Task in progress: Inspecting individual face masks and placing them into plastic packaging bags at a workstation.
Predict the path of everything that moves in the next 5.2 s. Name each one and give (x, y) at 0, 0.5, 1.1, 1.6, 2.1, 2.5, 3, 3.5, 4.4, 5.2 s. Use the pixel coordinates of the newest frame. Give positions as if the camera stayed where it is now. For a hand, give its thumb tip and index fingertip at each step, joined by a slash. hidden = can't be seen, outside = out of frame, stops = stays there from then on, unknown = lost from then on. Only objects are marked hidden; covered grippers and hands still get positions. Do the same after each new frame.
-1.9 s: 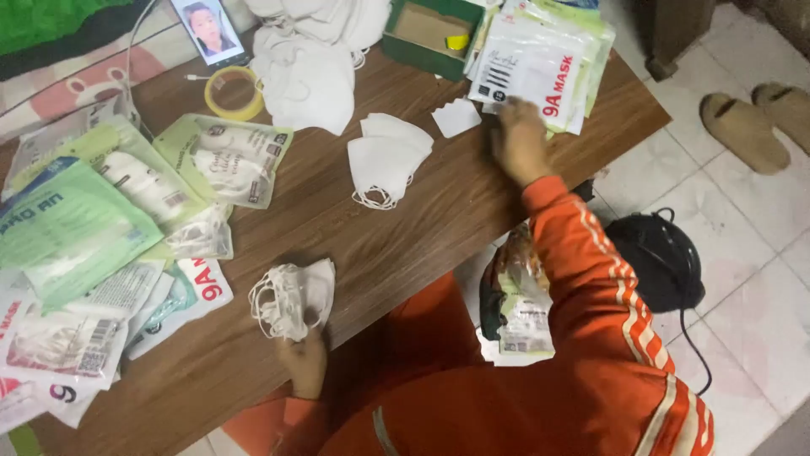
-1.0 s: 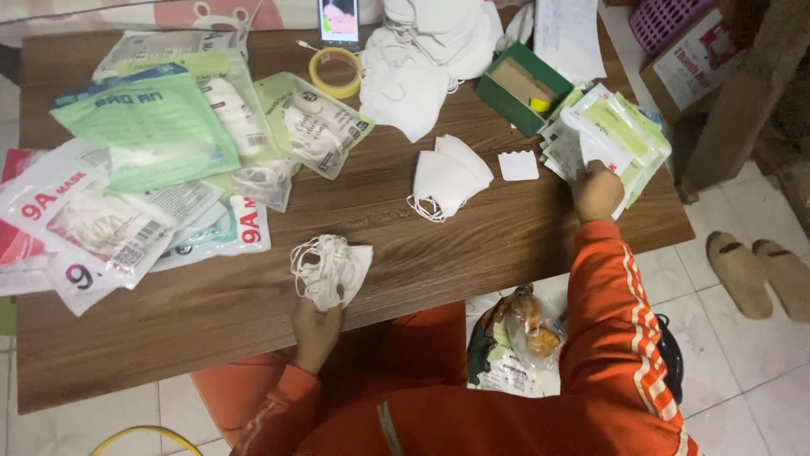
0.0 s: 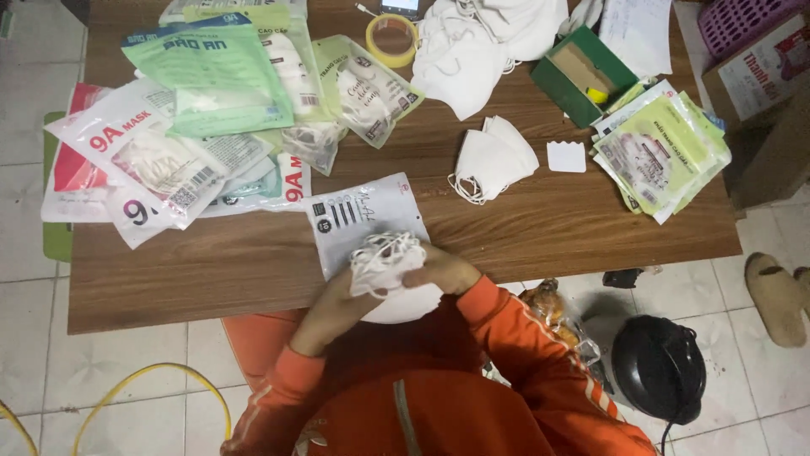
white 9A MASK plastic bag: (366, 220) (365, 233) (332, 240) (326, 237) (322, 238) (323, 262) (328, 279) (317, 298) (280, 305) (152, 283)
bundle of white face masks: (394, 279) (487, 243) (472, 242) (468, 243) (461, 248) (435, 257) (389, 260) (381, 269) hidden hidden
left hand: (389, 288)/(381, 256) (421, 238)/(407, 211) (398, 269)/(388, 242) (383, 267)/(383, 231) (374, 257)/(370, 227) (378, 259)/(371, 239) (377, 254)/(369, 246) (366, 267)/(367, 250) (264, 299)/(234, 308) (172, 292)/(104, 314)
right hand: (394, 285)/(377, 256) (477, 271)/(491, 242) (479, 243)/(474, 237) (473, 244)/(469, 239) (465, 248)/(464, 244) (445, 260)/(443, 254) (391, 265)/(389, 248) (372, 284)/(360, 274) (343, 299)/(331, 257) (492, 179)/(511, 151)

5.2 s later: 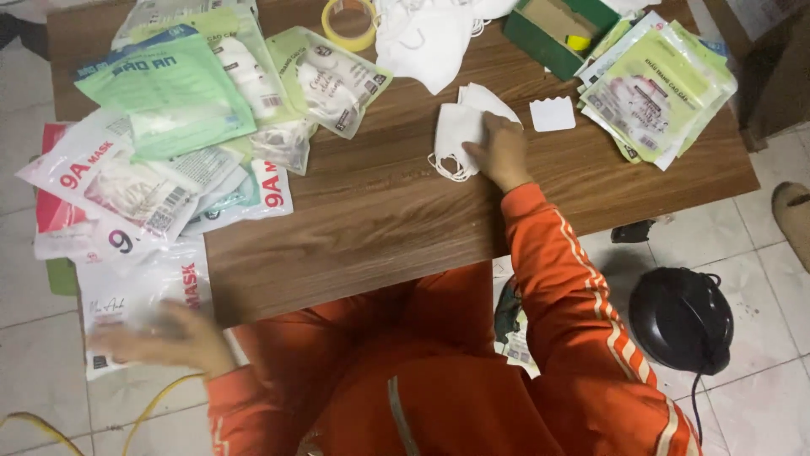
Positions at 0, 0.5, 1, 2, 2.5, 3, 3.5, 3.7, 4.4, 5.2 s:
small fanned pile of white face masks: (470, 129) (426, 172) (419, 172) stops
left hand: (162, 309)/(95, 340) (379, 224)/(377, 209) (361, 226)/(370, 224) (355, 223)/(367, 217) (355, 224)/(367, 218) (352, 226)/(368, 225) (361, 227)/(373, 226) stops
right hand: (468, 147)/(485, 114) (426, 198)/(429, 171) (384, 237)/(392, 211) (428, 203)/(435, 192) (395, 238)/(403, 221) (377, 246)/(387, 232) (373, 246)/(386, 234) (383, 230)/(396, 216) (425, 193)/(441, 158) (424, 197)/(438, 186)

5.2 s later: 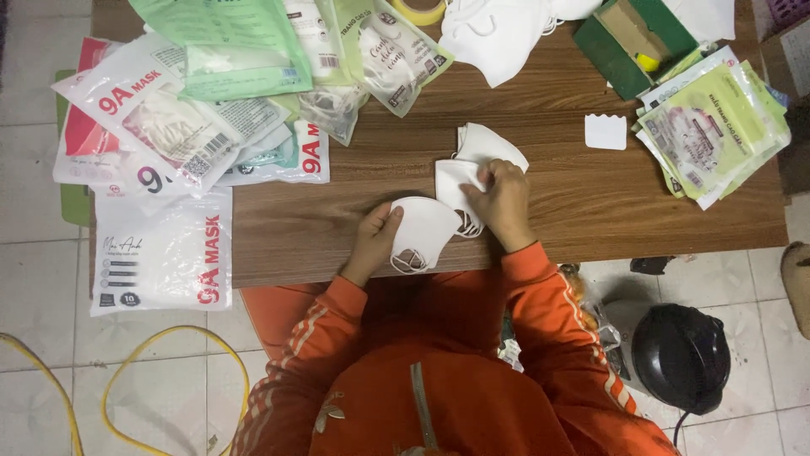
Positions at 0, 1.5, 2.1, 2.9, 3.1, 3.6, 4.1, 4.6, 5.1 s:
right hand: (464, 189)/(481, 180) (431, 210)/(433, 204) (463, 185)/(480, 151) (543, 151)/(555, 150) (566, 150)/(577, 151) (431, 211)/(434, 199) (480, 166)/(506, 133) (491, 155)/(500, 147) (437, 217)/(444, 211)

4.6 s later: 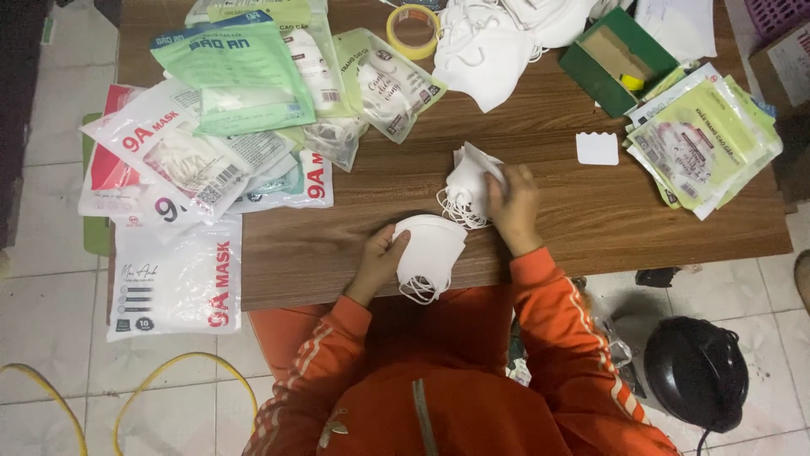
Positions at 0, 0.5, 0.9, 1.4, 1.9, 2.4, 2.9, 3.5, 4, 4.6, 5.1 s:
right hand: (486, 177)/(494, 170) (436, 237)/(443, 231) (442, 217)/(446, 211) (478, 190)/(502, 156) (475, 191)/(502, 155) (477, 193)/(501, 158) (490, 184)/(498, 178) (448, 219)/(452, 205) (477, 190)/(498, 163) (475, 194)/(492, 176) (477, 195)/(490, 175)

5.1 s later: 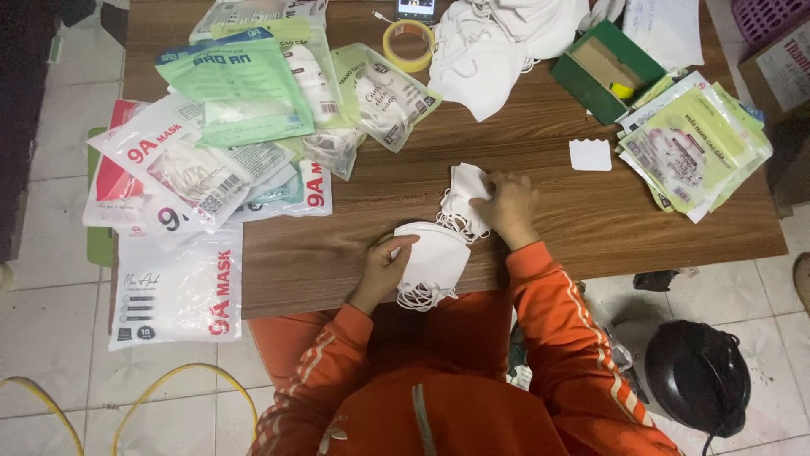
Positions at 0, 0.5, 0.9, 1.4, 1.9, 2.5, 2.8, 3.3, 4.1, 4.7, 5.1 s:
left hand: (409, 246)/(419, 237) (409, 246)/(417, 236) (411, 242)/(413, 236) (406, 240)/(411, 235) (408, 241)/(412, 235) (396, 232)/(409, 237) (393, 230)/(407, 243) (401, 234)/(409, 234) (412, 248)/(417, 241) (404, 240)/(408, 236) (406, 238)/(409, 237)
right hand: (473, 204)/(486, 185) (483, 191)/(494, 182) (429, 259)/(430, 247) (471, 208)/(490, 185) (474, 208)/(481, 193) (438, 258)/(442, 227) (427, 265)/(432, 234) (445, 228)/(452, 214) (481, 201)/(494, 190) (445, 236)/(448, 225) (477, 212)/(496, 183)

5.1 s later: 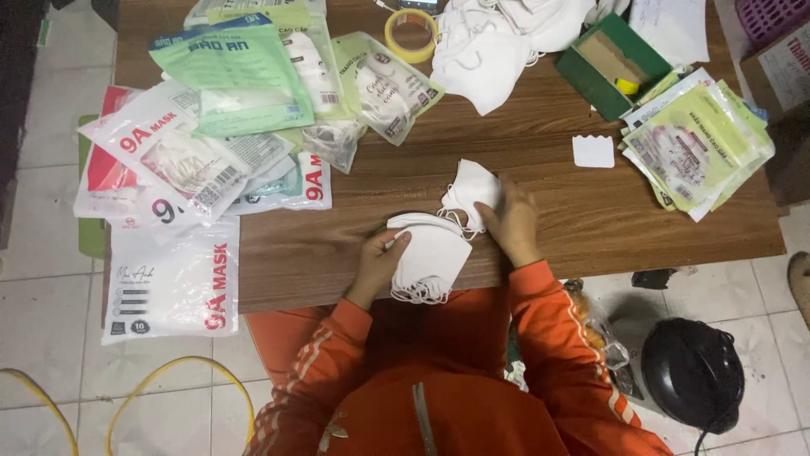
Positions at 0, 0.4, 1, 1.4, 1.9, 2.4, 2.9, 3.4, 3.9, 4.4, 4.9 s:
stack of folded white face masks: (429, 257) (431, 255) (431, 257) (430, 256) (424, 260) (425, 260) (427, 259) (420, 276) (419, 277) (420, 271) (424, 267)
left hand: (406, 232)/(409, 231) (404, 232)/(408, 232) (407, 234)/(408, 237) (405, 233)/(410, 239) (407, 233)/(410, 242) (401, 238)/(410, 236) (394, 227)/(414, 233) (394, 231)/(408, 257) (387, 231)/(413, 253) (407, 238)/(410, 248) (408, 234)/(413, 245)
right hand: (478, 207)/(498, 177) (478, 209)/(500, 181) (492, 196)/(496, 192) (516, 189)/(516, 188) (460, 237)/(460, 221) (427, 248)/(431, 221) (448, 243)/(447, 238) (432, 265)/(429, 263) (426, 255)/(422, 252) (441, 257)/(434, 249) (445, 259)/(442, 234)

